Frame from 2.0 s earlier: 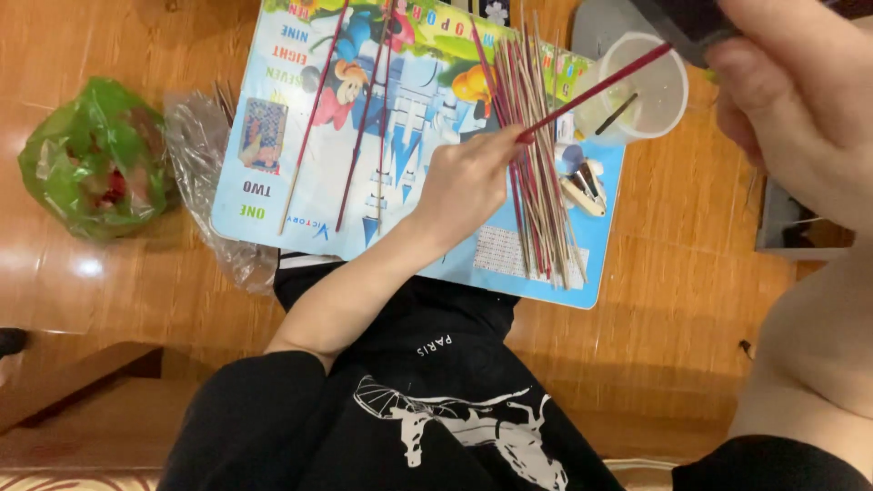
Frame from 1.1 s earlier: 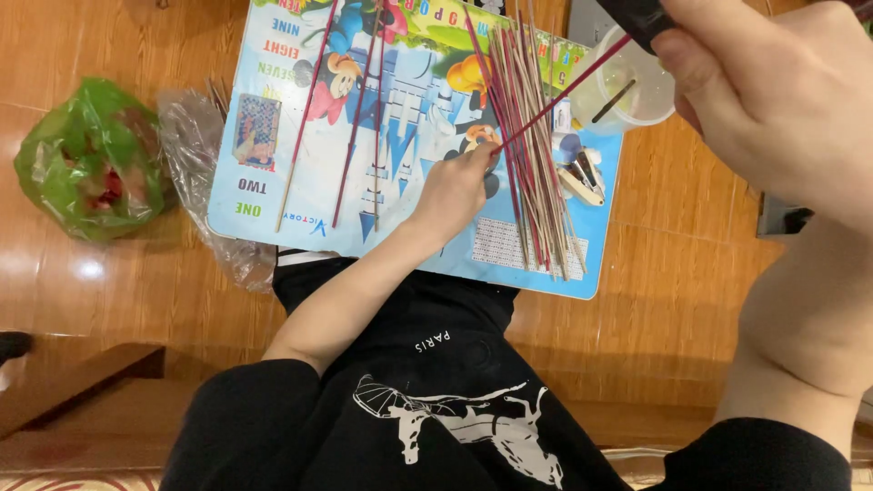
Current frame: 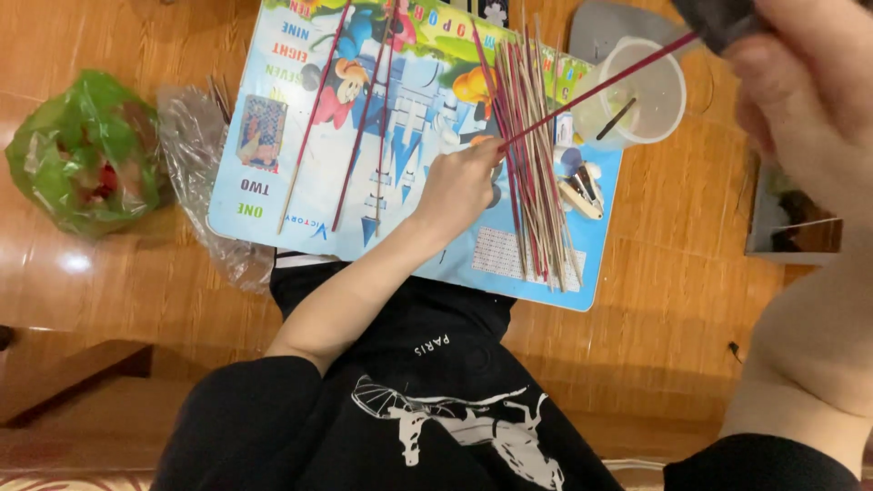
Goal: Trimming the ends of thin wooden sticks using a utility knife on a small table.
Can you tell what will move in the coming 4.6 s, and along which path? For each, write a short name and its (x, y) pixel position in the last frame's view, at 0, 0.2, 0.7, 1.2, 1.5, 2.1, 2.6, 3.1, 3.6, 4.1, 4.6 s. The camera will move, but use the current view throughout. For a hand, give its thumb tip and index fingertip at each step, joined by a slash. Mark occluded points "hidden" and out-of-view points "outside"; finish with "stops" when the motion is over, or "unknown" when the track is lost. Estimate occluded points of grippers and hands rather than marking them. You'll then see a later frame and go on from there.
knife with yellow-green handle: (720, 23) (655, 26) (668, 20) (680, 18) (688, 20) (714, 30) (671, 28) (677, 38) outside outside outside
thin red wooden stick: (566, 106) (550, 110) (550, 101) (550, 95) (549, 96) (553, 107) (543, 109) (536, 115) (494, 101) (505, 75) (504, 83)
left hand: (488, 163)/(499, 145) (482, 164)/(495, 145) (485, 162)/(493, 150) (483, 151)/(493, 132) (483, 150)/(495, 135) (456, 175)/(472, 153) (452, 174)/(470, 154) (452, 177)/(467, 159) (450, 159)/(461, 148) (455, 152)/(463, 140) (448, 154)/(457, 141)
right hand: (666, 36)/(668, 23) (670, 52)/(657, 1) (730, 36)/(675, 16) (726, 11)/(691, 22) (728, 29)/(695, 34) (717, 40)/(674, 32) (725, 31)/outside (713, 33)/(679, 0) (703, 36)/outside (697, 24)/outside (677, 36)/outside

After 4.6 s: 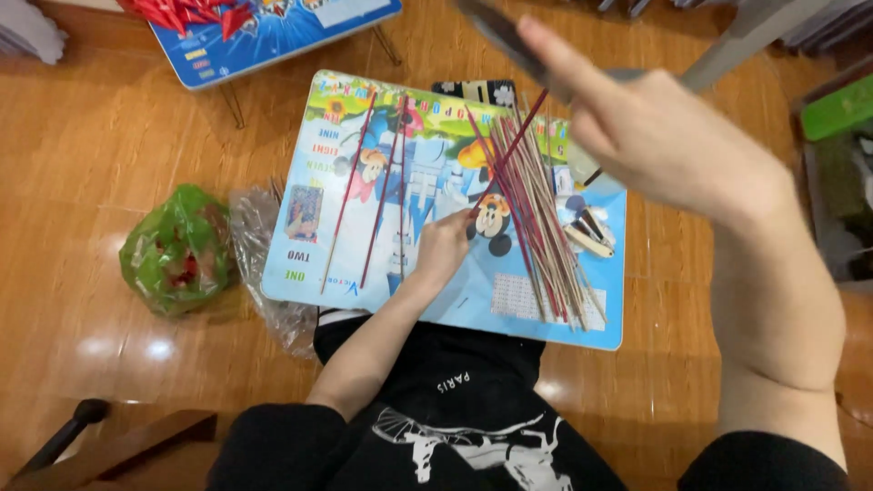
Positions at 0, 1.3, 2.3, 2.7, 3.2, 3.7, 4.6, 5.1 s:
knife with yellow-green handle: (535, 65) (510, 185) (589, 263) (562, 257) (507, 201) (507, 210) (642, 123) (652, 144)
thin red wooden stick: (505, 160) (453, 127) (462, 199) hidden hidden hidden hidden hidden
thin red wooden stick: (383, 191) (383, 191) (383, 191) (383, 191) (383, 191) (371, 162) (544, 167) (535, 179)
left hand: (464, 223)/(471, 211) (514, 175)/(504, 152) (427, 143)/(434, 153) (446, 262)/(449, 254) (439, 275)/(442, 269) (363, 210)/(362, 191) (542, 189)/(544, 157) (534, 203)/(540, 187)
right hand: (596, 113)/(555, 12) (494, 189)/(547, 107) (577, 280)/(617, 241) (542, 268)/(588, 225) (497, 222)/(521, 178) (496, 230)/(520, 187) (582, 138)/(649, 73) (664, 164)/(688, 90)

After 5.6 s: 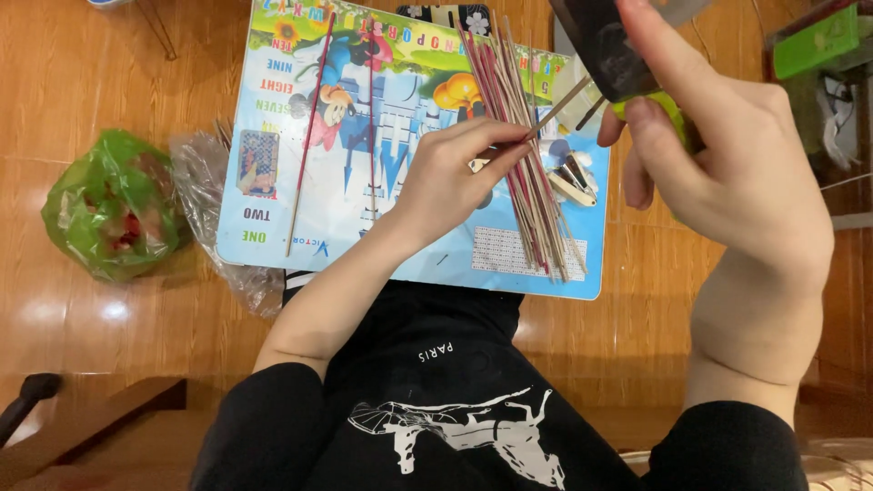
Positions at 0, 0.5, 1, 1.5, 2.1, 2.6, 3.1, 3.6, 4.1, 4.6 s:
knife with yellow-green handle: (621, 75) (619, 75) (625, 70) (620, 69) (599, 50) (619, 44) (626, 43) (578, 26) (608, 20) (640, 23)
thin red wooden stick: (529, 135) (529, 139) (532, 136) (532, 123) (522, 110) (506, 122) (506, 118) (496, 110) (490, 116) (506, 121)
left hand: (523, 153)/(527, 130) (523, 155)/(528, 134) (524, 154)/(531, 132) (518, 157)/(535, 110) (508, 145)/(516, 103) (464, 170)/(485, 135) (471, 161)/(481, 131) (459, 157)/(470, 135) (464, 158)/(473, 133) (469, 154)/(473, 127)
right hand: (641, 107)/outside (639, 109)/(614, 3) (649, 105)/outside (638, 105)/outside (612, 79)/outside (629, 69)/outside (635, 72)/outside (620, 59)/outside (647, 44)/(615, 2) (667, 53)/outside

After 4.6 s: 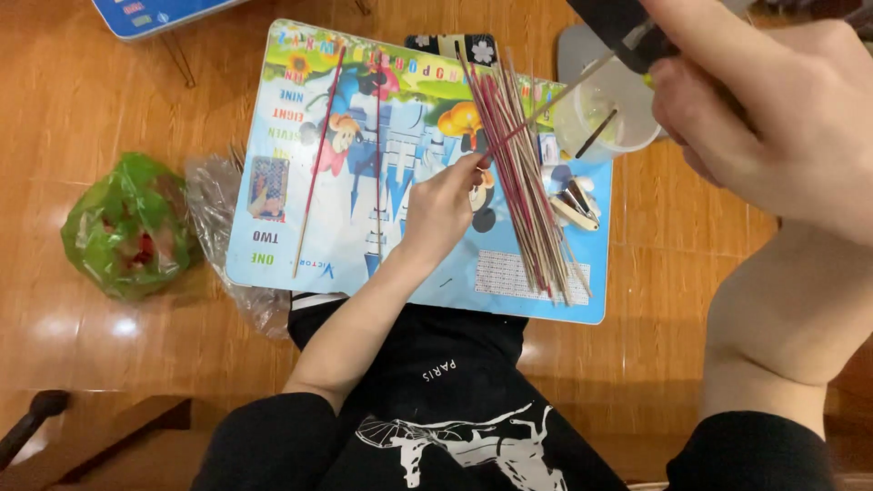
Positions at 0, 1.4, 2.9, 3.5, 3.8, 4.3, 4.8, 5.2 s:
knife with yellow-green handle: (636, 41) (542, 9) hidden (559, 226) (556, 220) (505, 158) (571, 95) (659, 81)
thin red wooden stick: (511, 135) (486, 112) (488, 98) (421, 131) (489, 147) hidden hidden hidden
thin red wooden stick: (379, 157) (379, 157) (379, 157) (379, 157) (379, 157) (375, 135) (475, 129) (521, 152)
left hand: (476, 167)/(480, 141) (465, 167)/(476, 153) (482, 39)/(474, 37) (400, 36)/(403, 48) (483, 106)/(464, 98) (382, 156)/(370, 132) (443, 197)/(447, 183) (482, 186)/(485, 163)
right hand: (662, 68)/outside (585, 81)/outside (478, 193)/(519, 124) (548, 240)/(597, 196) (546, 236)/(595, 195) (496, 179)/(543, 130) (538, 107)/(608, 57) (595, 94)/(720, 27)

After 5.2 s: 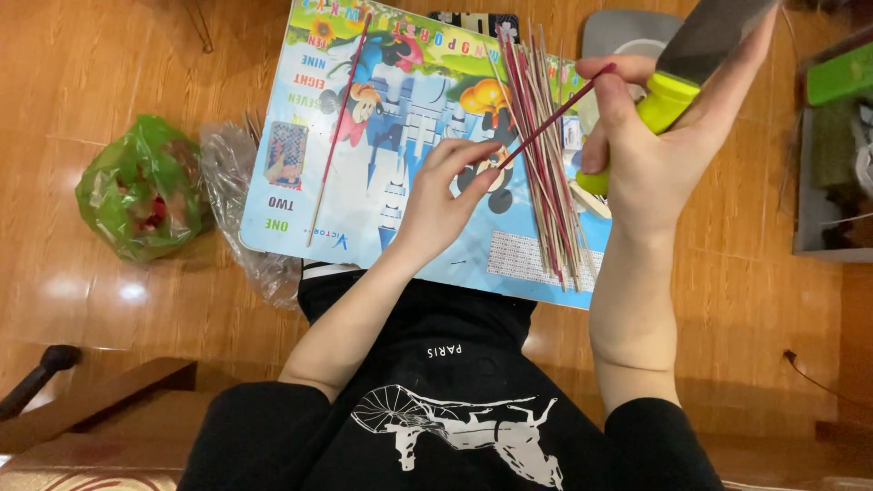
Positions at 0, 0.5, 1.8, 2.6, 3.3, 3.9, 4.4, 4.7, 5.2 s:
knife with yellow-green handle: (685, 68) (653, 79) (623, 85) (629, 71) (629, 28) (610, 27) (627, 25) (605, 22) (584, 59)
thin red wooden stick: (535, 134) (555, 128) (559, 129) (534, 145) (543, 120) (542, 120) (523, 139) (521, 139) (503, 156)
left hand: (494, 173)/(498, 149) (548, 134)/(551, 106) (560, 134)/(563, 113) (491, 183)/(504, 159) (506, 156)/(518, 144) (505, 162)/(517, 150) (472, 186)/(483, 173) (464, 189)/(479, 177) (466, 193)/(477, 182)
right hand: (616, 80)/(755, 12) (600, 102)/(725, 8) (634, 114)/(653, 14) (650, 91)/outside (667, 57)/outside (646, 74)/outside (675, 68)/outside (644, 103)/outside (630, 134)/(604, 30)

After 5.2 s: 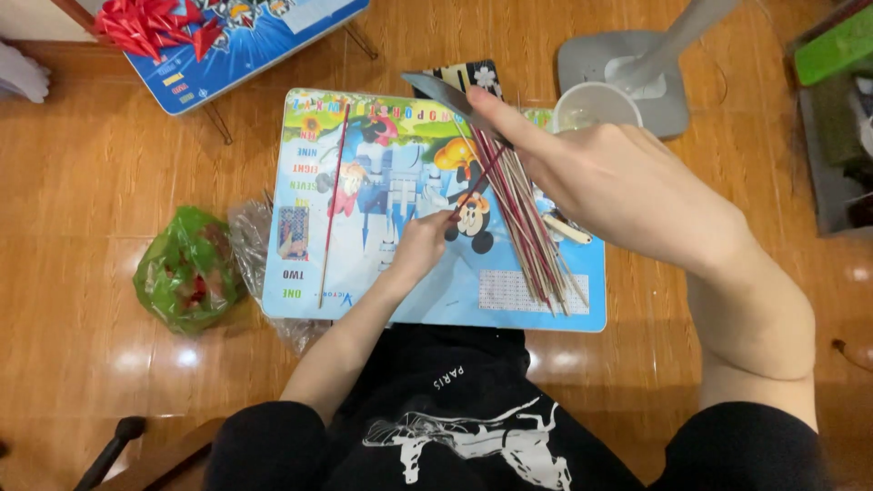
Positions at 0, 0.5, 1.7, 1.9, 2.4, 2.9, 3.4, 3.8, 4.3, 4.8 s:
knife with yellow-green handle: (477, 117) (490, 122) (489, 107) (512, 81) (483, 104) (480, 164) (443, 221) (442, 202) (464, 182) (467, 184)
thin red wooden stick: (472, 190) (480, 194) (472, 178) (483, 167) (475, 189) (350, 163) (320, 166) (311, 176) stops
green plastic bag: (190, 270) (190, 270) (190, 270) (190, 270) (190, 270) (190, 270) (190, 270) (190, 270) (230, 294) (240, 306)
left hand: (448, 226)/(456, 215) (442, 231)/(455, 219) (443, 213)/(450, 201) (447, 213)/(456, 199) (448, 234)/(454, 221) (358, 233)/(348, 221) (325, 215)/(319, 206) (244, 282)/(252, 290) (270, 300)/(242, 309) (295, 287)/(286, 289)
right hand: (534, 168)/(483, 95) (538, 158)/(497, 86) (539, 149)/(490, 74) (550, 118)/(503, 39) (528, 140)/(485, 76) (499, 191)/(488, 140) (450, 248)/(457, 200) (457, 228)/(460, 186) (481, 206)/(485, 170) (483, 211)/(483, 170)

